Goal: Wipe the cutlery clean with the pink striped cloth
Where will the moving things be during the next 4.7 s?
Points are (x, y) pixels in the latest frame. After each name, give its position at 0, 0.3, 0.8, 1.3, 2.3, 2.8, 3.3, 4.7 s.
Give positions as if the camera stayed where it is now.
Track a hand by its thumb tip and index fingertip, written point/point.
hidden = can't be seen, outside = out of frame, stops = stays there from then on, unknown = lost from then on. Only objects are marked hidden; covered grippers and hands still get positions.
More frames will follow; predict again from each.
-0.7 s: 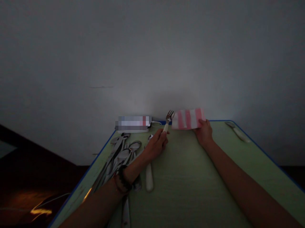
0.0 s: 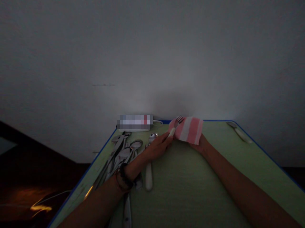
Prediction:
pink and white striped cloth: (188, 130) (184, 131) (179, 132) (184, 125) (180, 129) (177, 128) (180, 125) (179, 129)
fork with cream handle: (174, 129) (176, 133) (176, 138) (178, 132) (176, 138) (172, 139) (177, 137) (175, 142)
left hand: (173, 137)/(171, 145) (174, 140)/(173, 148) (176, 144)/(176, 149) (174, 139)/(175, 147) (176, 143)/(177, 146) (176, 141)/(174, 147) (177, 141)/(175, 148) (174, 148)/(173, 152)

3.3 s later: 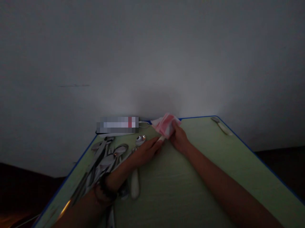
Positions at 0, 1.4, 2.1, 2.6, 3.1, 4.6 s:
pink and white striped cloth: (166, 125) (166, 129) (165, 129) (167, 128) (177, 123) (169, 126)
fork with cream handle: (163, 137) (162, 143) (163, 141) (165, 142) (168, 131) (166, 137)
left hand: (163, 142)/(163, 149) (161, 149)/(160, 154) (163, 147)/(158, 155) (165, 151)/(160, 158) (160, 139)/(161, 148) (162, 143)/(162, 152)
right hand: (173, 120)/(168, 122) (167, 126)/(167, 124) (166, 126)/(165, 127) (170, 124)/(170, 129) (184, 119)/(178, 118) (172, 121)/(168, 126)

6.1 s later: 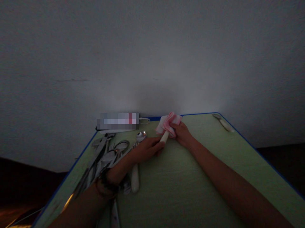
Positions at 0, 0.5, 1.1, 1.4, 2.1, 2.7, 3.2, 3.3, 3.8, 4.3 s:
left hand: (165, 144)/(161, 153) (166, 147)/(162, 155) (162, 136)/(160, 148) (161, 136)/(160, 145) (164, 139)/(160, 149) (163, 138)/(162, 145) (165, 144)/(164, 137) (165, 145)/(167, 136) (165, 144)/(164, 142) (163, 140)/(159, 139)
right hand: (169, 123)/(168, 121) (170, 120)/(168, 124) (175, 117)/(170, 118) (172, 125)/(171, 122) (174, 117)/(170, 119) (172, 118)/(170, 120) (175, 116)/(173, 118) stops

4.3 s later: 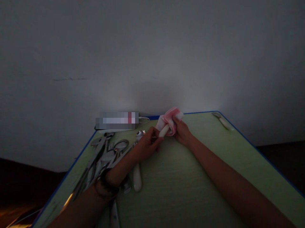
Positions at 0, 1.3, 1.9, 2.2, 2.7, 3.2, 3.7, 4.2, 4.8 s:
fork with cream handle: (166, 129) (166, 132) (164, 127) (168, 130) (165, 134) (167, 128) (168, 134) (162, 124) (161, 122)
left hand: (163, 139)/(158, 139) (165, 143)/(163, 139) (158, 136)/(157, 133) (163, 144)/(161, 139) (165, 145)/(160, 141) (159, 138)/(156, 135) (165, 145)/(162, 139) (151, 130)/(153, 127) (150, 128)/(153, 122)
right hand: (173, 116)/(170, 118) (172, 116)/(170, 120) (176, 114)/(168, 117) (178, 113)/(170, 118) (170, 117)/(167, 124) (178, 113)/(173, 116) (176, 115)/(172, 118) (179, 113)/(171, 114) (179, 112)/(170, 113)

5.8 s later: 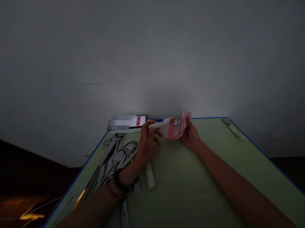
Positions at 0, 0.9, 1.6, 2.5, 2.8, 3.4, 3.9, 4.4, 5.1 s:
pink and white striped cloth: (175, 127) (176, 129) (173, 130) (180, 125) (172, 129) (173, 134) (195, 141) (184, 141) (181, 138)
fork with cream handle: (165, 124) (164, 122) (165, 128) (176, 137) (164, 128) (164, 130) (167, 131) (163, 136) (162, 132)
left hand: (154, 128)/(155, 124) (157, 129)/(156, 124) (159, 131)/(157, 125) (175, 147)/(172, 140) (159, 130)/(160, 126) (161, 132)/(159, 129) (159, 138)/(155, 135) (158, 145)/(154, 144) (156, 139)/(156, 137)
right hand: (186, 118)/(178, 118) (185, 117)/(175, 117) (176, 124)/(172, 124) (187, 118)/(179, 123) (177, 123)/(171, 126) (174, 131)/(172, 127) (192, 138)/(188, 140) (183, 137)/(172, 139) (185, 134)/(170, 135)

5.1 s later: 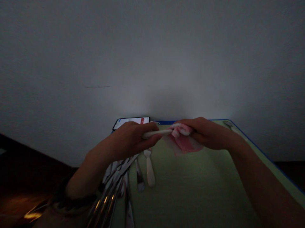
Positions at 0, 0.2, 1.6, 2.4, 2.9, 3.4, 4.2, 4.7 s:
pink and white striped cloth: (183, 138) (186, 140) (177, 130) (177, 130) (177, 131) (178, 130) (173, 132) (173, 131)
fork with cream handle: (165, 132) (165, 134) (169, 134) (170, 135) (171, 136) (172, 137) (168, 143) (171, 145)
left hand: (159, 139)/(160, 137) (159, 140)/(159, 140) (157, 131)/(153, 137) (154, 143)/(157, 133) (157, 149)/(162, 137) (170, 144)/(168, 147) (170, 148)/(168, 146) (174, 152)/(175, 152)
right hand: (187, 135)/(173, 135) (188, 136)/(174, 136) (183, 124)/(179, 127) unknown

